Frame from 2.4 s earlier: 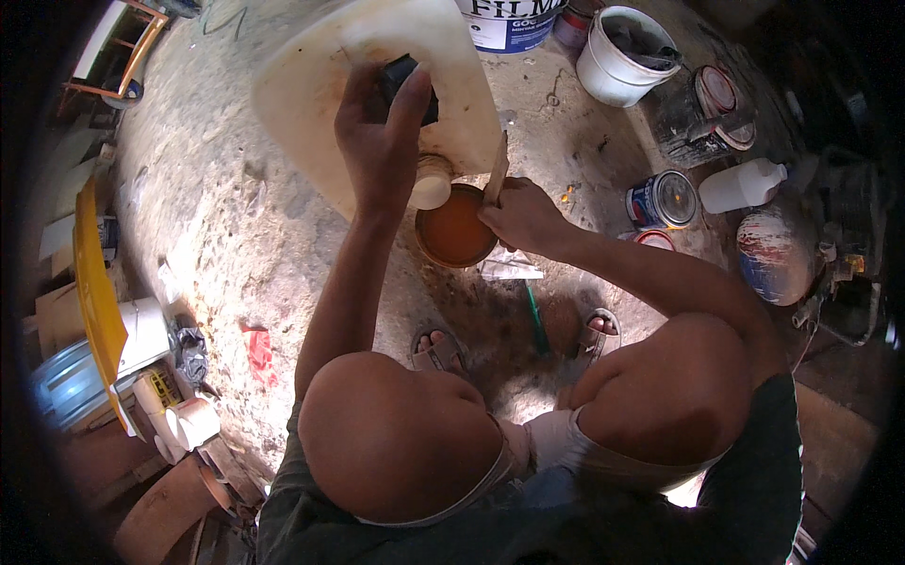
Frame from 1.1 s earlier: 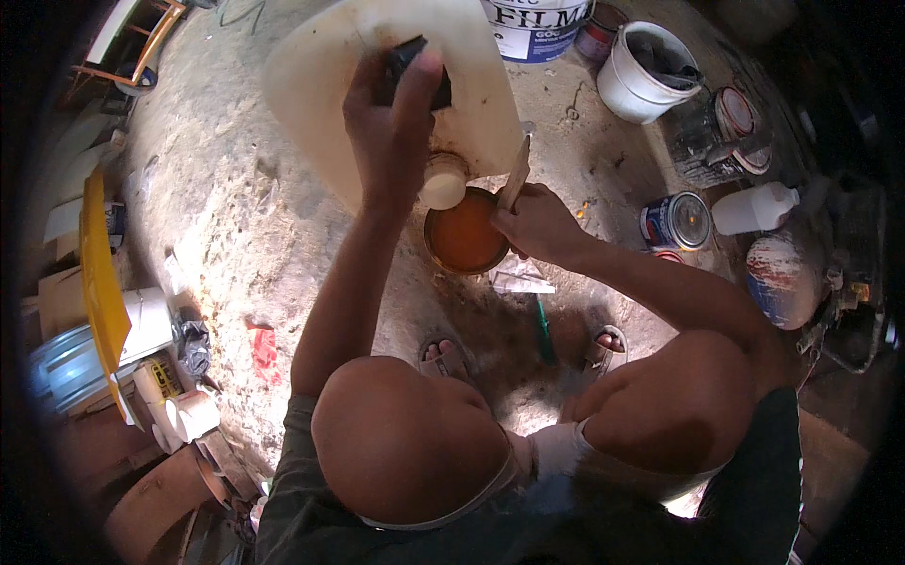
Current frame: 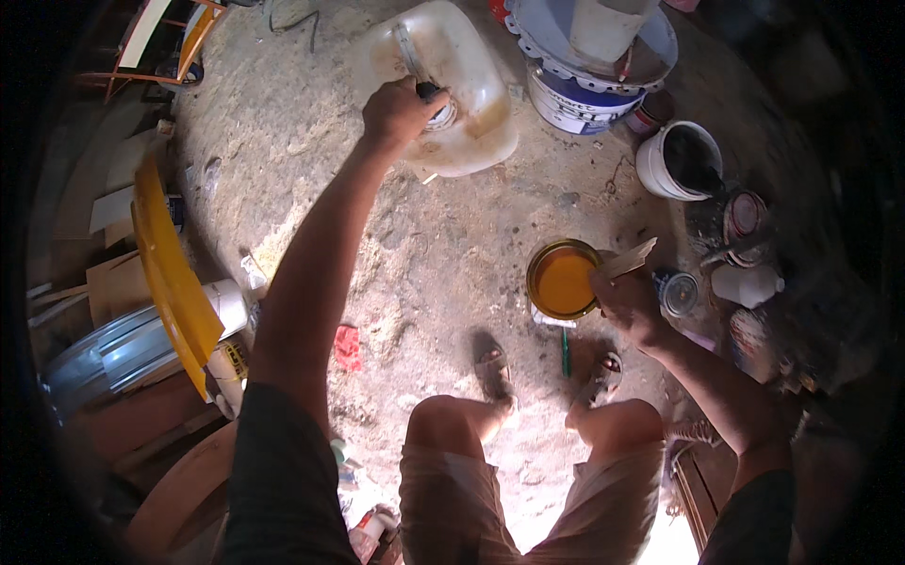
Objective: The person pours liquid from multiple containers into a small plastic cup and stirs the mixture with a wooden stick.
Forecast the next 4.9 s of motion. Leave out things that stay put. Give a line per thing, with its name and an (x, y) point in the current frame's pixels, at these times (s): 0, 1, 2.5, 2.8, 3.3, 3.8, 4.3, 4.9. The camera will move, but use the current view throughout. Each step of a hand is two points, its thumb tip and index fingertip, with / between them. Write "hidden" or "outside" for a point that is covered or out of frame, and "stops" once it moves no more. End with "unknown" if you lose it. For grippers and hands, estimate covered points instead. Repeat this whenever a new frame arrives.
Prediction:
open tin of yellow paint: (564, 280) (712, 511) outside outside outside outside outside outside
flat wooden stirring stick: (626, 260) hidden outside outside outside outside outside outside
left hand: (450, 95)/(417, 90) (340, 503)/(337, 467) outside outside outside outside outside outside
right hand: (595, 276)/(594, 279) outside/(736, 562) outside outside outside outside outside outside

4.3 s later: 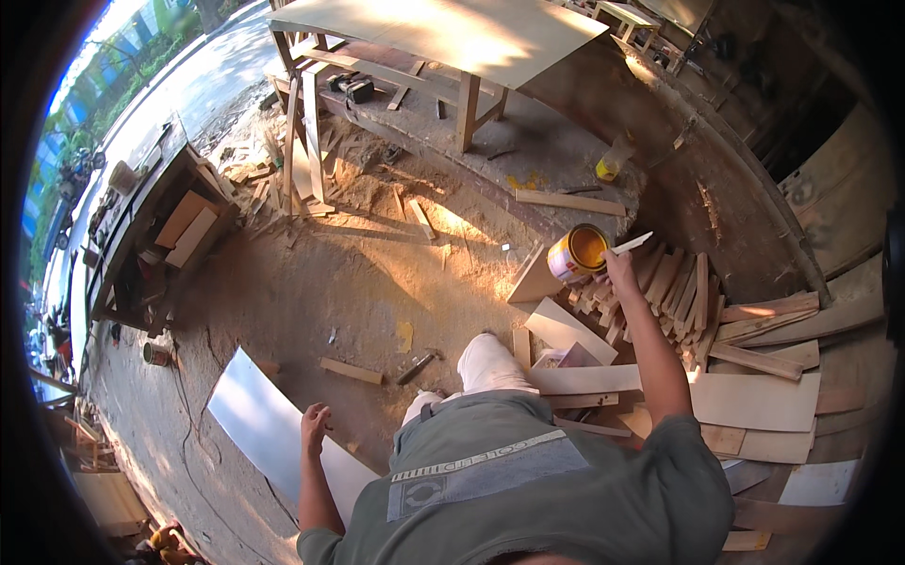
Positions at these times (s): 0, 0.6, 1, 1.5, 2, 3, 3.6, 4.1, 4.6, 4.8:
open tin of yellow paint: (578, 253) (525, 164) stops
flat wooden stirring stick: (631, 244) (555, 152) (552, 145) (548, 144) (548, 144) (539, 143) (535, 147) (541, 151) (539, 148) (532, 143)
left hand: (328, 410)/(326, 406) (427, 370)/(414, 370) (425, 359)/(413, 363) (422, 375)/(417, 380) (418, 366)/(413, 369) (425, 386)/(424, 390) (439, 380)/(433, 385) (478, 378)/(449, 358) (489, 334)/(459, 306) (491, 336)/(461, 307)
right hand: (603, 251)/(600, 260) (539, 158)/(541, 168) (537, 143)/(541, 159) (560, 214)/(576, 198) (546, 135)/(547, 143) (540, 134)/(543, 136) (535, 138)/(539, 139) (540, 140)/(543, 138) (539, 139)/(541, 139) (531, 133)/(531, 135)

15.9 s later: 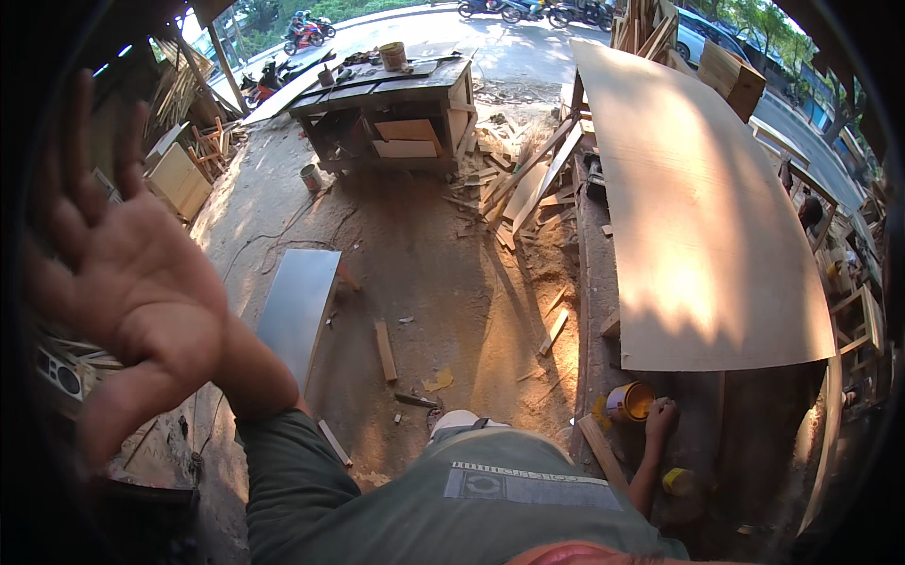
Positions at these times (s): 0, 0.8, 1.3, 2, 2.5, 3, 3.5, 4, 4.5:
left hand: (141, 395)/(94, 139) (425, 432)/(413, 443) (429, 394)/(423, 402) (401, 414)/(401, 423) (392, 413)/(387, 423) (381, 416)/(379, 425) (406, 425)/(403, 436) (403, 403)/(400, 413) (411, 414)/(407, 422)
right hand: (662, 407)/(663, 410) (664, 400)/(665, 402) (664, 406)/(668, 407) (662, 398)/(667, 401) (670, 395)/(674, 400) (666, 383)/(671, 388) (662, 398)/(667, 403) (663, 399)/(666, 403) (651, 397)/(654, 403)

